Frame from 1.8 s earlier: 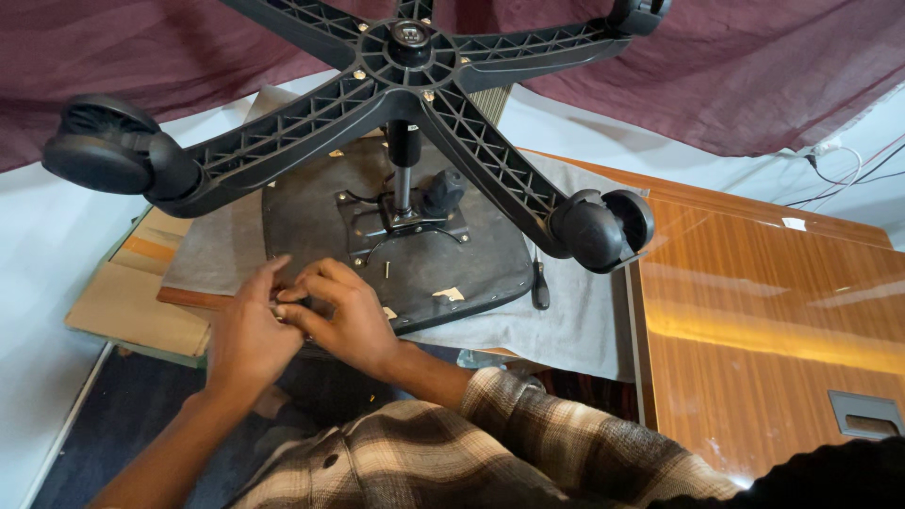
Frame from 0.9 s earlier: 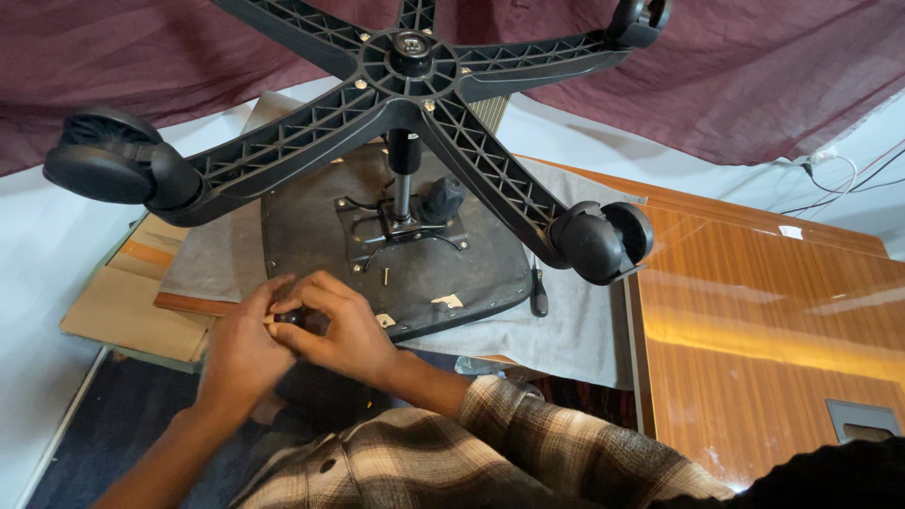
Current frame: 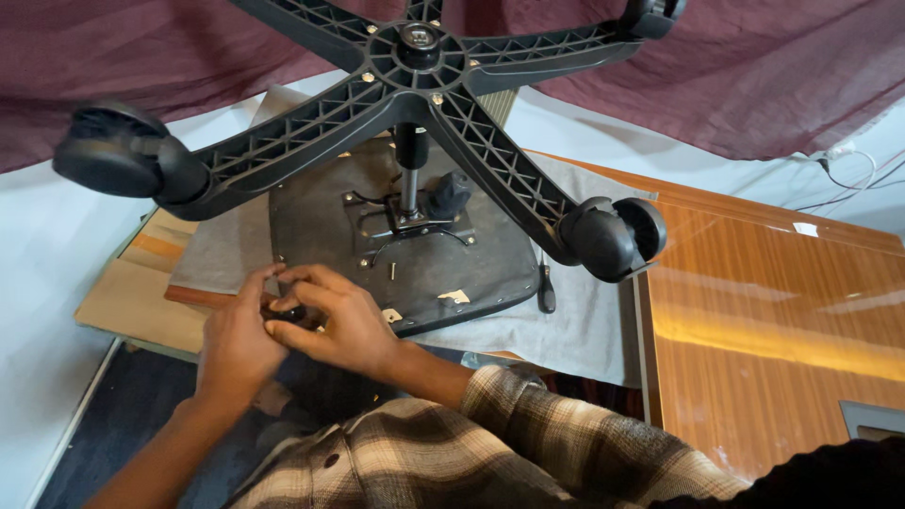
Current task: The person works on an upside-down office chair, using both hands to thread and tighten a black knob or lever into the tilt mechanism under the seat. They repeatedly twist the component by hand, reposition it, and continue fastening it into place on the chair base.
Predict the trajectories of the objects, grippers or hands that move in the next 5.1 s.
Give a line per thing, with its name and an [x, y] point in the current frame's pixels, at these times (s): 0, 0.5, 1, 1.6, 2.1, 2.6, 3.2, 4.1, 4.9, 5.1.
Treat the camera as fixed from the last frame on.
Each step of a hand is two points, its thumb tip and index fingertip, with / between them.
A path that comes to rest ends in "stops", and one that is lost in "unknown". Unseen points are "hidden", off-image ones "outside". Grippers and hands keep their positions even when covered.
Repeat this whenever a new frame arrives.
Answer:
black T-handle screwdriver: [288, 311] [291, 308] [299, 307] [297, 303] [301, 292] [298, 295] [294, 304] [301, 296] [293, 307] [288, 308]
left hand: [288, 315]/[278, 262] [292, 326]/[282, 266] [311, 323]/[290, 264] [305, 321]/[303, 285] [302, 314]/[297, 273] [311, 305]/[298, 269] [313, 319]/[301, 253] [309, 321]/[306, 271] [290, 320]/[281, 270] [306, 328]/[292, 281]
right hand: [277, 329]/[285, 306] [284, 325]/[287, 302] [299, 314]/[300, 288] [294, 312]/[296, 287] [293, 303]/[295, 277] [299, 298]/[297, 274] [307, 298]/[296, 280] [308, 308]/[298, 278] [283, 329]/[283, 300] [286, 319]/[281, 285]

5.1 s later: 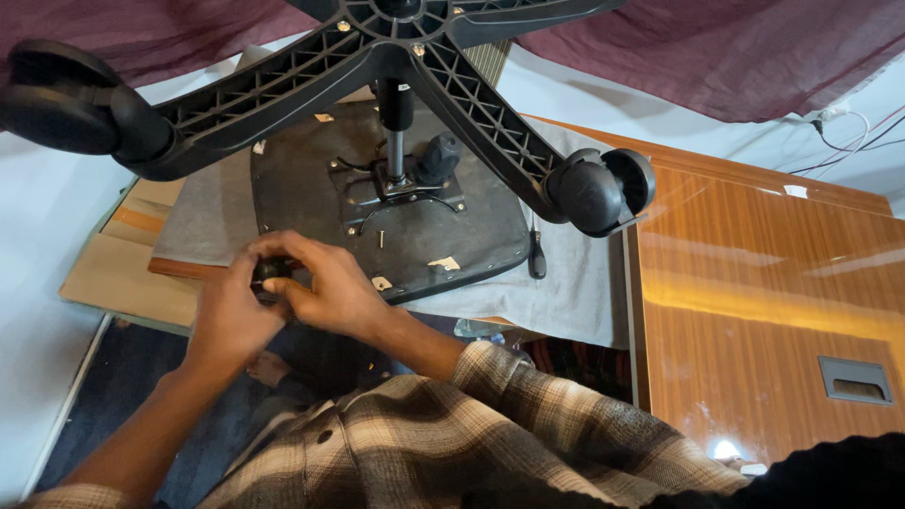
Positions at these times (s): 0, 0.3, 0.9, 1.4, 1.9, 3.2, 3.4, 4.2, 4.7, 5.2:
black T-handle screwdriver: [270, 276] [277, 277] [278, 264] [265, 261] [280, 251] [342, 233] [334, 246] [350, 236] [391, 227] [440, 227]
long silver screw: hidden hidden hidden hidden hidden [319, 306] [319, 298] [321, 263] [322, 240] [322, 240]
left hand: [290, 296]/[273, 249] [278, 288]/[268, 260] [291, 288]/[281, 256] [276, 272]/[256, 257] [289, 272]/[279, 239] [314, 307]/[306, 316] [319, 304]/[307, 314] [325, 241]/[329, 257] [262, 173]/[198, 111] [268, 156]/[222, 137]
right hand: [267, 286]/[261, 252] [264, 294]/[263, 269] [274, 265]/[275, 244] [261, 273]/[253, 246] [283, 257]/[276, 230] [334, 233]/[333, 210] [320, 252]/[327, 233] [339, 238]/[344, 216] [389, 213]/[396, 195] [444, 212]/[451, 194]

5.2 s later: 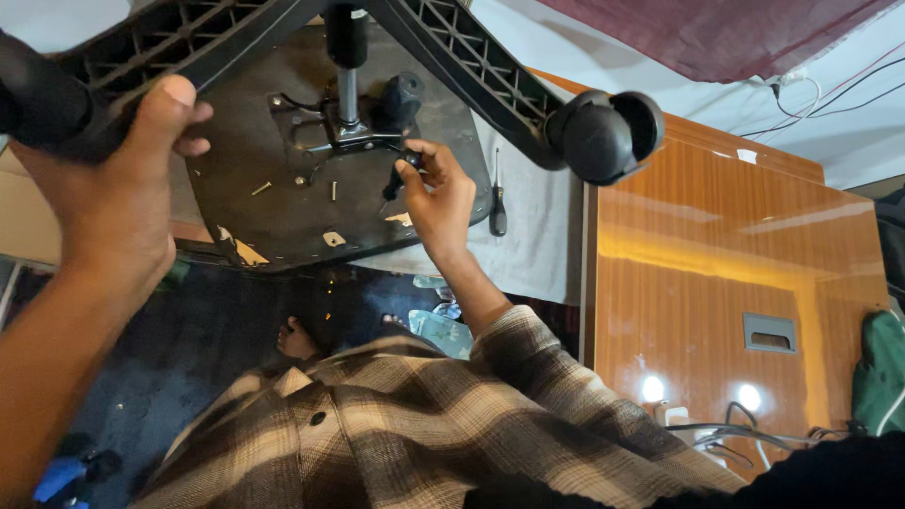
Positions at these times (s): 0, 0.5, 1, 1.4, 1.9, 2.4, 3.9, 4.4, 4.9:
black T-handle screwdriver: [396, 180] [426, 181] [410, 184] [413, 185] [414, 182] [409, 178] [411, 194] [405, 186] [420, 195]
left hand: [181, 89]/[120, 60] [249, 135]/[228, 129] [406, 207]/[397, 186] [413, 196]/[407, 182] [412, 193]/[407, 176] [401, 191]/[405, 172] [387, 187]/[390, 154] [386, 182]/[387, 148] [397, 193]/[401, 155]
right hand: [401, 163]/[409, 143] [423, 169]/[427, 146] [414, 180]/[422, 156] [409, 182]/[417, 159] [407, 181]/[415, 161] [406, 178]/[416, 160] [403, 191]/[406, 174] [402, 186]/[409, 169] [417, 192]/[422, 180]

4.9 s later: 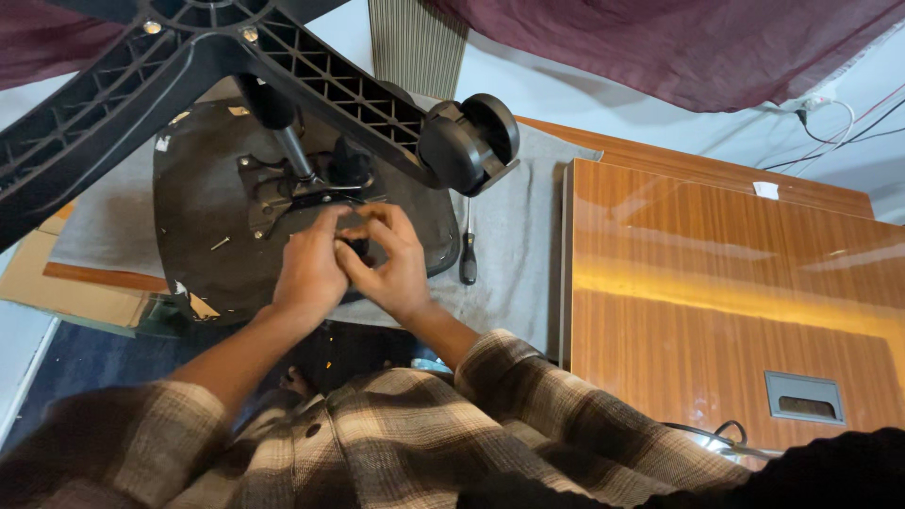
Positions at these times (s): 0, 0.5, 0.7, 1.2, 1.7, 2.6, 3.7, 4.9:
black T-handle screwdriver: [359, 247] [359, 248] [348, 240] [336, 248] [342, 240] [353, 239] [357, 235] [355, 248]
left hand: [343, 246]/[347, 208] [347, 250]/[346, 210] [353, 250]/[344, 195] [347, 253]/[342, 198] [363, 248]/[339, 179] [355, 250]/[340, 183] [351, 244]/[347, 209] [344, 252]/[352, 214]

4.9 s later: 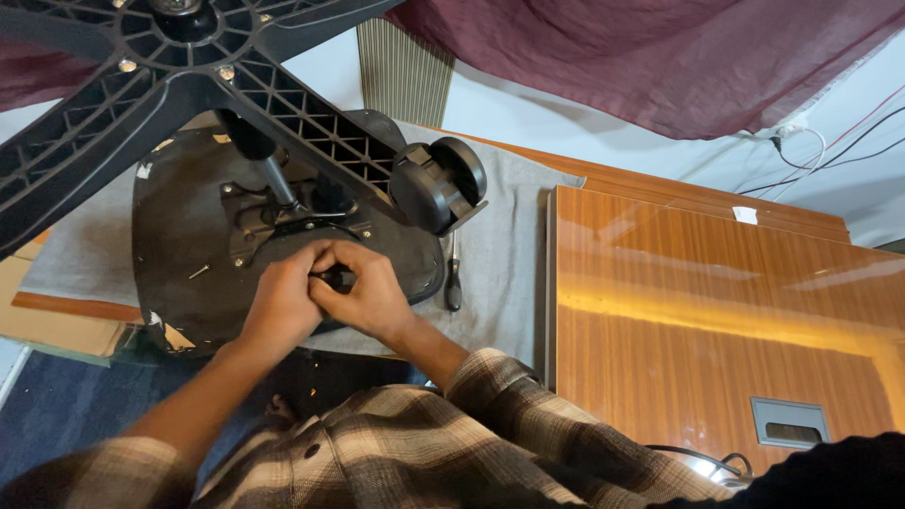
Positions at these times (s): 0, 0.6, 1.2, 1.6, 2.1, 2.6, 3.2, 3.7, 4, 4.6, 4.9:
black T-handle screwdriver: [337, 279] [327, 276] [326, 277] [329, 275] [322, 285] [334, 280] [325, 273] [320, 270] [322, 274] [321, 277] [327, 271]
left hand: [326, 282]/[334, 244] [323, 281]/[323, 231] [311, 281]/[316, 257] [325, 288]/[336, 240] [322, 296]/[330, 237] [332, 292]/[334, 243] [325, 284]/[326, 234] stops

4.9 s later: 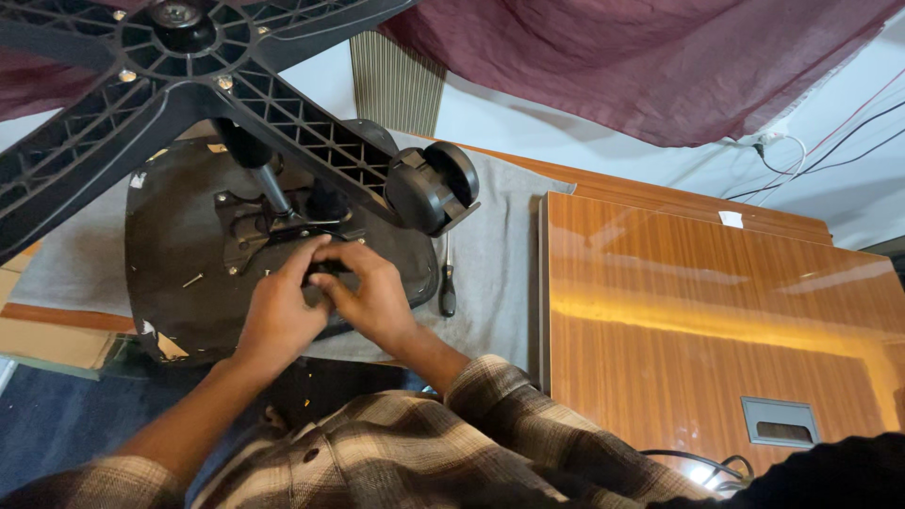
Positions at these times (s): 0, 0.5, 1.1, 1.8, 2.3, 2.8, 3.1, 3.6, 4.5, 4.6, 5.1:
black T-handle screwdriver: [322, 277] [315, 272] [326, 272] [315, 276] [328, 277] [326, 272] [325, 268] [324, 269] [320, 268] [318, 266] [319, 258]
left hand: [329, 293]/[321, 235] [322, 285]/[312, 239] [316, 275]/[308, 235] [316, 280]/[314, 234] [319, 278]/[317, 241] [319, 276]/[299, 225] [322, 277]/[304, 220] [330, 282]/[307, 228] [330, 281]/[309, 234] [332, 280]/[316, 225] [322, 273]/[312, 216]
right hand: [315, 279]/[317, 257] [316, 278]/[318, 255] [313, 279]/[316, 263] [313, 280]/[314, 257] [319, 284]/[323, 264] [320, 276]/[321, 257] [322, 272]/[320, 257] [319, 274]/[321, 257] [312, 273]/[314, 254] [312, 268]/[312, 244] [316, 259]/[316, 237]

